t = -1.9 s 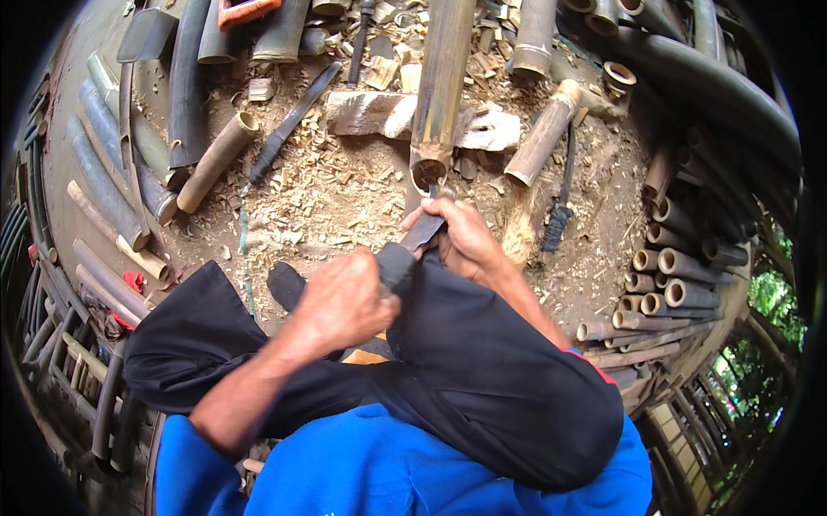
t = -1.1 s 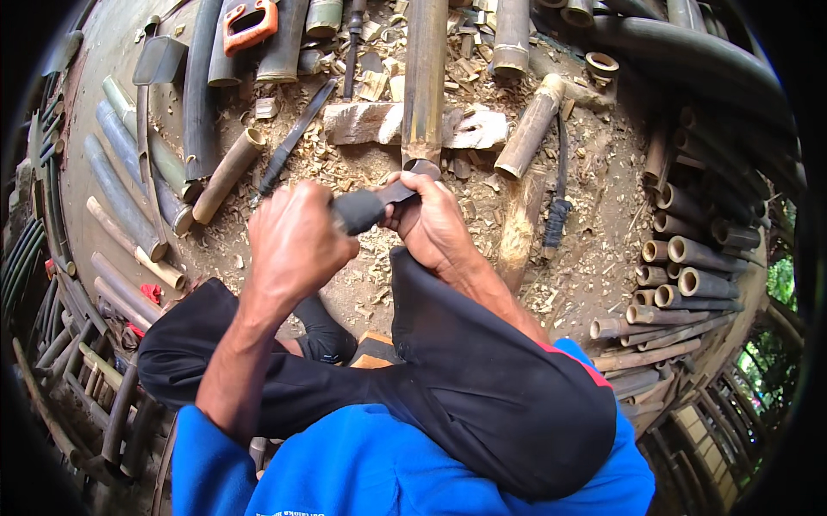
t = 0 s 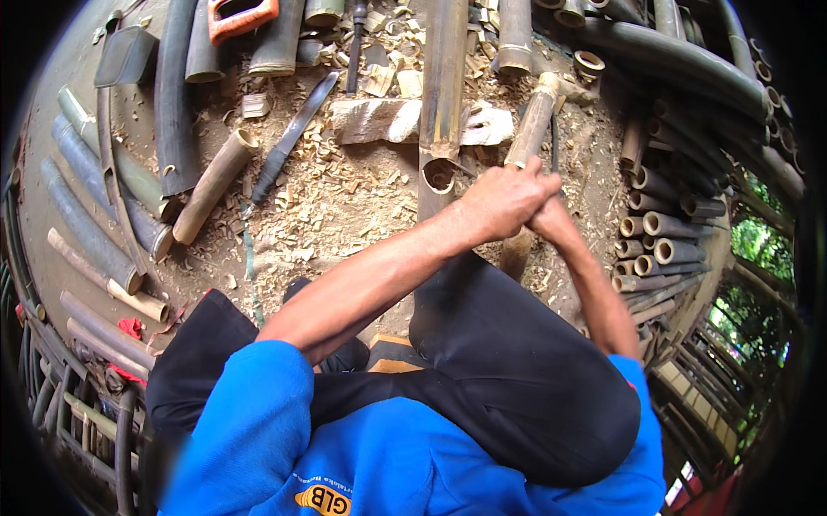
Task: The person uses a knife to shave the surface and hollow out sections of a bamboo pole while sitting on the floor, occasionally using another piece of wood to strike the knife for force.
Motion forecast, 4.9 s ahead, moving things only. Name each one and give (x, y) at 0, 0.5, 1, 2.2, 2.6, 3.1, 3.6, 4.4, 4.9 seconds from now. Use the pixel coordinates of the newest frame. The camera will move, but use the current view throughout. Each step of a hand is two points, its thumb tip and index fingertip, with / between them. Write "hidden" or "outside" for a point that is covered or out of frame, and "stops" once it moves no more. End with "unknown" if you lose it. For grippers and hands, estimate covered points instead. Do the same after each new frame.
curved knife with black wrapped handle: (470, 175) (438, 162) (465, 186) (480, 221) stops
metal chisel: (357, 39) (357, 39) (357, 39) outside outside (453, 75) (486, 201) (503, 190) (502, 131)
frayed wooden club: (516, 252) (516, 252) (516, 252) (516, 252) (516, 252) (521, 230) (570, 287) (698, 340) (654, 295)
short bamboo piece: (534, 123) (534, 123) (534, 123) (527, 115) (562, 78) (577, 77) stops
left hand: (519, 204)/(546, 185) (495, 158)/(515, 94) (516, 204)/(535, 139) (352, 26)/(344, 7) (358, 2)/outside (480, 64)/(462, 46) (525, 226)/(513, 213) (530, 196)/(520, 190) (548, 157)/(519, 147)
right hand: (505, 196)/(505, 177) (488, 147)/(482, 126) (494, 216)/(482, 198) (525, 124)/(556, 120) (594, 105)/(601, 97) (498, 248)/(523, 234) (536, 299)/(548, 264) (609, 309)/(636, 275) (608, 279)/(630, 242)

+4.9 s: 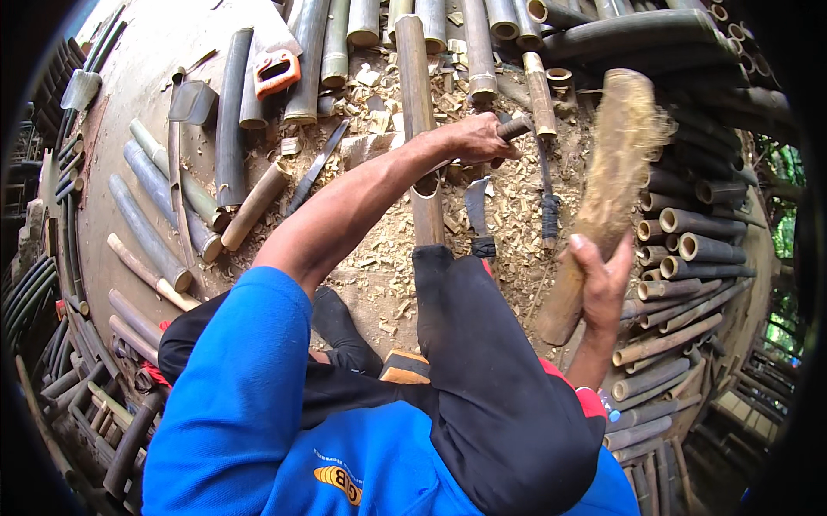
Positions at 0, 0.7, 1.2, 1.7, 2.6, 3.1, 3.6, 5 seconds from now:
metal chisel: (476, 144) (457, 186) (362, 170) (366, 173) (374, 181) hidden hidden (282, 286)
frayed wooden club: (603, 206) (525, 183) (488, 102) (261, 141) (364, 118) (358, 163) (369, 143) (517, 107)
left hand: (519, 157)/(495, 157) (494, 187)/(492, 183) (342, 138)/(354, 149) (378, 149)/(376, 131) (393, 157)/(401, 162) (376, 160)/(382, 149) (421, 139)/(431, 136) (397, 196)/(387, 188)
right hand: (581, 235)/(603, 202) (515, 235)/(543, 174) (492, 177)/(481, 30) (362, 168)/(244, 116) (441, 186)/(371, 91) (426, 190)/(350, 145) (457, 192)/(374, 120) (477, 249)/(495, 232)

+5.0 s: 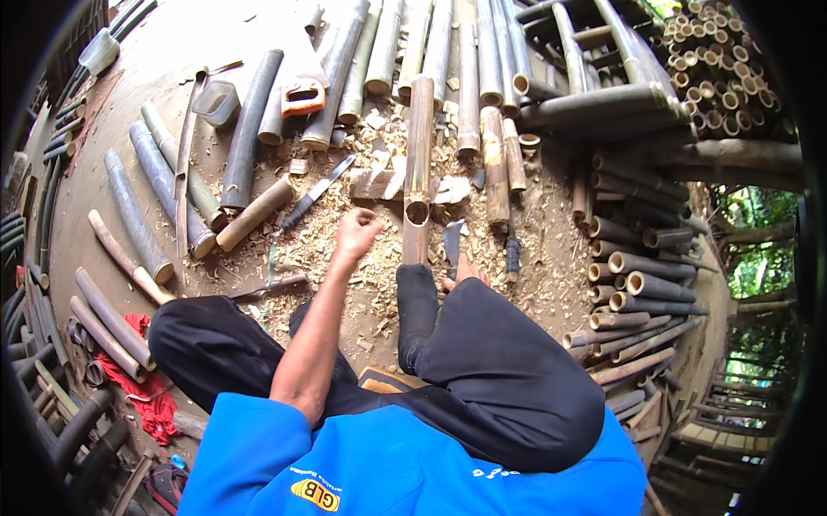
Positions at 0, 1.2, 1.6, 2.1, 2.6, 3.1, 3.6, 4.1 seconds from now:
bamboo pole with carved hole: (417, 174) (201, 98) (342, 136) (380, 214) (353, 223) (365, 212) (363, 198) (366, 219)
notched wooden support block: (407, 187) (396, 185) (409, 189) (536, 214) stops
plain brown bamboo pole: (469, 84) (469, 84) (469, 84) (469, 84) (453, 75) (472, 93) (378, 165) (346, 187)
left hand: (385, 224)/(375, 217) (233, 65)/(224, 70) (330, 206)/(313, 177) (343, 239)/(342, 208) (281, 314)/(278, 289) (258, 293)/(264, 259) (293, 141)/(297, 109) (329, 215)/(314, 184)
right hand: (446, 280)/(462, 267) (416, 176)/(420, 178) (417, 218)/(422, 177) (533, 224)/(560, 219) (449, 129)/(474, 124) (502, 154)/(492, 151) (503, 188)/(490, 172) (477, 170)/(479, 176)

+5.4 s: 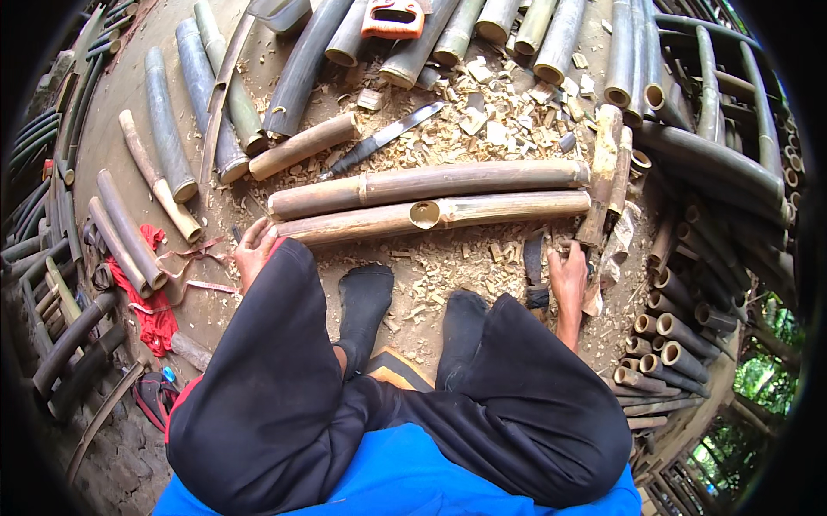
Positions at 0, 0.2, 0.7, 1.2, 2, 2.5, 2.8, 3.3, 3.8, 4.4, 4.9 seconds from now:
curved knife with black wrapped handle: (535, 277) (535, 277) (535, 277) (535, 277) (535, 277) (535, 277) (535, 277) hidden hidden (461, 248) (430, 236)
left hand: (271, 230)/(263, 220) (283, 237)/(266, 219) (286, 219)/(258, 215) (398, 239)/(403, 168) (395, 235)/(387, 168) (361, 242)/(360, 169) (353, 244)/(353, 168) (368, 240)/(369, 168) (394, 195)/(399, 166) (393, 237)/(390, 166) (384, 241)/(383, 170)
right hand: (550, 252)/(567, 243) (531, 296)/(552, 279) (530, 301)/(544, 275) (535, 295)/(553, 270) (533, 255)/(558, 228) (480, 179)/(500, 159) (478, 180)/(500, 158) (493, 177)/(516, 156) (547, 284)/(561, 281) (458, 252)/(457, 243) (426, 244)/(429, 238)

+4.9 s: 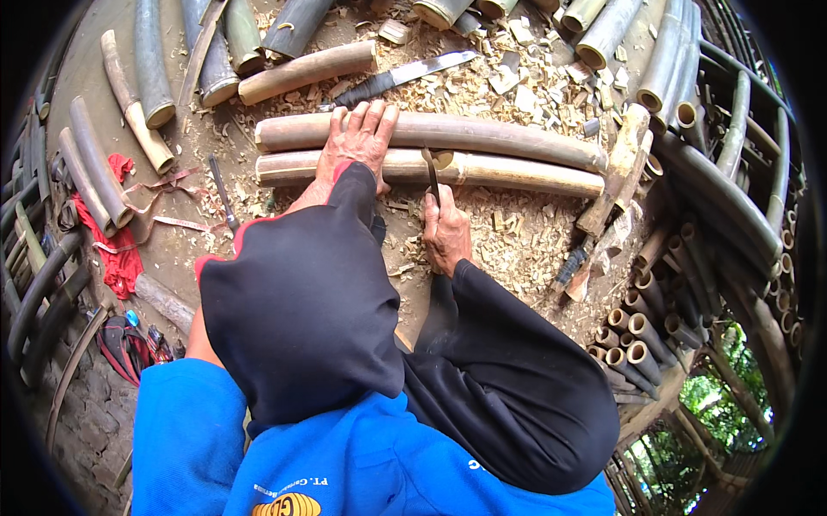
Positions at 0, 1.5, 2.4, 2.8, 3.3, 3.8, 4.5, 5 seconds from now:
curved knife with black wrapped handle: (434, 190) (466, 190) (518, 266) stops
bamboo pole with carved hole: (426, 166) (426, 166) (534, 160) (653, 233) (621, 289) (643, 295) stops
notched wooden support block: (605, 252) (605, 252) (605, 252) (605, 252) (605, 252) (629, 244) (492, 123) (497, 97)
plain brown bamboo pole: (433, 132) (433, 132) (433, 132) (433, 132) (453, 132) (512, 94) (505, 150) (518, 131)
left hand: (379, 186)/(394, 109) (382, 179)/(393, 102) (415, 216)/(418, 164) (389, 148)/(401, 94) (371, 165)/(372, 124) (425, 176)/(418, 135) (469, 235)/(461, 205) (487, 200)/(476, 175)
right hand: (428, 198)/(432, 191) (462, 193)/(464, 198) (486, 241)/(502, 217) (579, 281)/(602, 284) (584, 291)/(607, 296) (591, 264)/(614, 271) (519, 169)/(536, 127) (533, 141)/(543, 97)

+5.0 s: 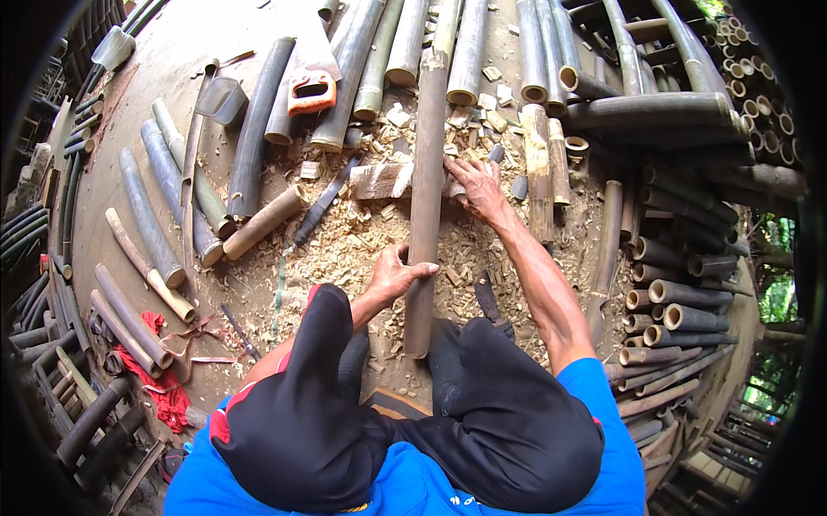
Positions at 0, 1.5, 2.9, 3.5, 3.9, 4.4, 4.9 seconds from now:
frayed wooden club: (539, 172) (543, 175) (534, 153) (586, 54) (572, 69) (573, 61) (580, 68)
plain brown bamboo pole: (426, 200) (415, 169) stops
long straight machete: (326, 201) (338, 185) (388, 181) (395, 182) (395, 181) (401, 183) (402, 183)
left hand: (435, 266)/(423, 251) (319, 224)/(315, 227) (375, 186)/(352, 183) (376, 188)/(347, 181) (373, 191)/(345, 183) (384, 191)/(352, 178) (385, 192)/(355, 188)
right hand: (460, 198)/(444, 159) (541, 216)/(573, 203) (529, 204)/(545, 172) (531, 107)/(560, 67) (532, 106)/(538, 55) (537, 79)/(543, 37) (536, 126)/(542, 90)

